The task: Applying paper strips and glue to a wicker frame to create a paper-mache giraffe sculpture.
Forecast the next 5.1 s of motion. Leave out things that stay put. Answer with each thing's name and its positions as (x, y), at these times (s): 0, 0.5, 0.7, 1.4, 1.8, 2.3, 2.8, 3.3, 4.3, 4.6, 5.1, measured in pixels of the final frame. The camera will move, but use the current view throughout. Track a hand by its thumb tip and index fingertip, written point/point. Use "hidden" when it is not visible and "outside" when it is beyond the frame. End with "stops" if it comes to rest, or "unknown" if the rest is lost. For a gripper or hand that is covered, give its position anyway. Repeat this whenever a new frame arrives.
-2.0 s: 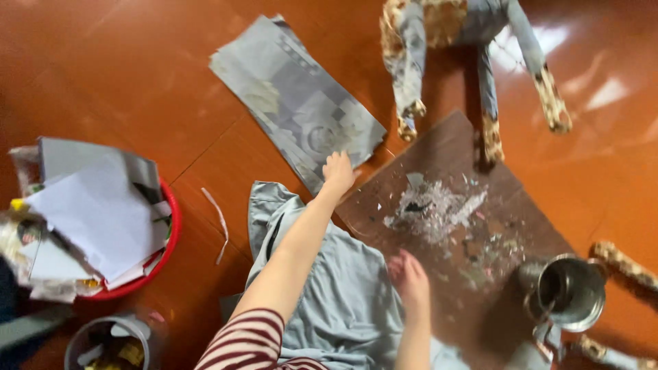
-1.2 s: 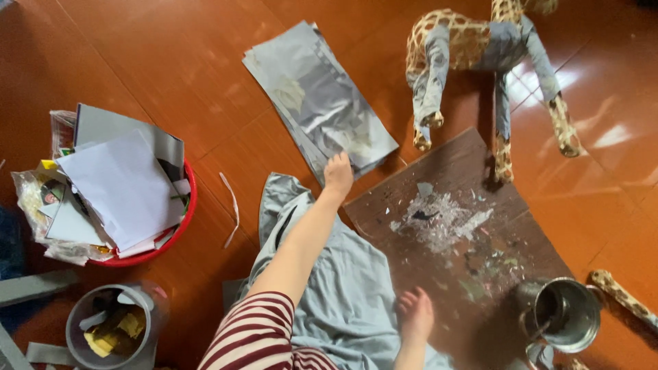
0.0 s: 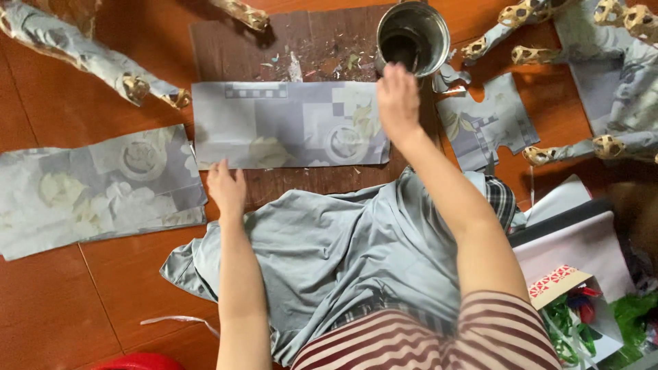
grey floral paper sheet: (291, 124) (291, 128) (292, 129) (292, 122) (291, 126) (291, 129) (297, 124) (296, 129) (269, 152) stops
thin glue brush: (403, 81) (404, 76) (398, 89) (390, 160) (266, 126) (225, 166) (363, 172) (313, 131) (406, 157) (408, 145) (413, 109)
wicker giraffe frame, partly papered: (62, 21) (62, 21) (62, 21) (62, 21) (62, 21) (62, 21) (62, 21) (62, 21) (62, 21) (109, 63) (151, 88)
left hand: (241, 169)/(226, 158) (219, 167)/(193, 158) (221, 171)/(203, 160) (217, 167)/(214, 169) (225, 167)/(218, 166) (212, 160)/(225, 154) (231, 162)/(232, 158) (221, 165)/(222, 163) (144, 134)/(137, 128) (84, 74)/(100, 66) (271, 126)/(266, 113)
right hand: (383, 89)/(384, 81) (416, 99)/(411, 95) (408, 119)/(399, 120) (409, 192)/(402, 174) (305, 154)/(291, 139) (276, 179)/(259, 171) (391, 196)/(384, 183) (331, 146)/(322, 133) (434, 180)/(424, 171) (426, 163)/(420, 149) (291, 102)/(287, 77)

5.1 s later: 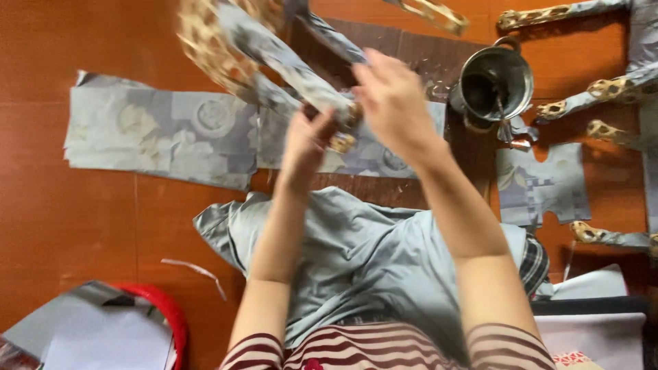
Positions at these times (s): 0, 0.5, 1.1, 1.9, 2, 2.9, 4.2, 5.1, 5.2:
grey floral paper sheet: (372, 152) (372, 152) (372, 152) (372, 152) (372, 152) (363, 136) hidden outside outside
wicker giraffe frame, partly papered: (252, 36) (250, 85) (386, 115) (395, 148) (393, 151) (389, 138) (389, 138) (345, 103) (346, 101)
left hand: (330, 110)/(328, 98) (325, 140)/(289, 136) (317, 163)/(330, 166) (307, 178)/(305, 152) (284, 164)/(278, 146) (265, 148)/(263, 144) (317, 149)/(314, 120) (369, 216)/(375, 179) (365, 214)/(368, 169)
right hand: (356, 89)/(359, 65) (319, 141)/(315, 90) (375, 194)/(380, 182) (431, 160)/(421, 163) (440, 155)/(433, 156) (451, 167)/(448, 145) (453, 262)/(443, 209) (406, 201)/(396, 173) (400, 204)/(384, 173)

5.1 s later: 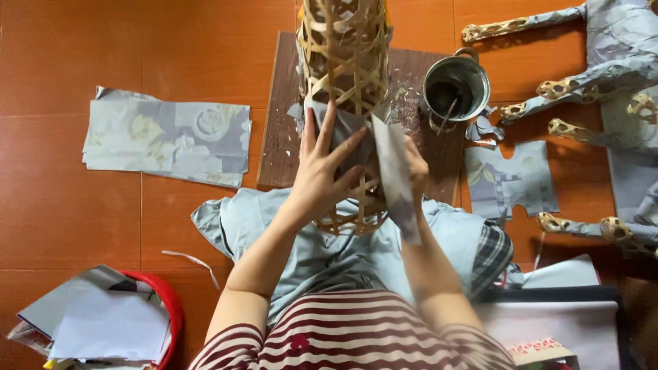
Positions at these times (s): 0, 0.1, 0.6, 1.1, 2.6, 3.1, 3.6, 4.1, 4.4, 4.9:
grey floral paper sheet: (365, 149) (355, 150) (340, 129) (349, 143) (293, 96) (298, 96) (282, 93) (343, 117) (545, 107) outside
wicker giraffe frame, partly papered: (347, 87) (349, 86) (348, 80) (349, 93) (210, 82) (209, 83) (197, 91) (312, 55) (538, 62) outside
left hand: (361, 170)/(364, 132) (359, 170)/(358, 123) (354, 137)/(296, 84) (343, 125)/(315, 85) (252, 121)/(233, 109) (249, 122)/(237, 111) (240, 132)/(217, 111) (278, 123)/(250, 89) (357, 155)/(358, 100) (305, 199)/(309, 168)
right hand: (395, 155)/(386, 134) (388, 157)/(375, 134) (330, 187)/(322, 148) (393, 163)/(388, 144) (341, 166)/(352, 167) (363, 158)/(370, 160) (347, 154)/(351, 157) (385, 134)/(406, 105) (436, 122)/(440, 111) outside

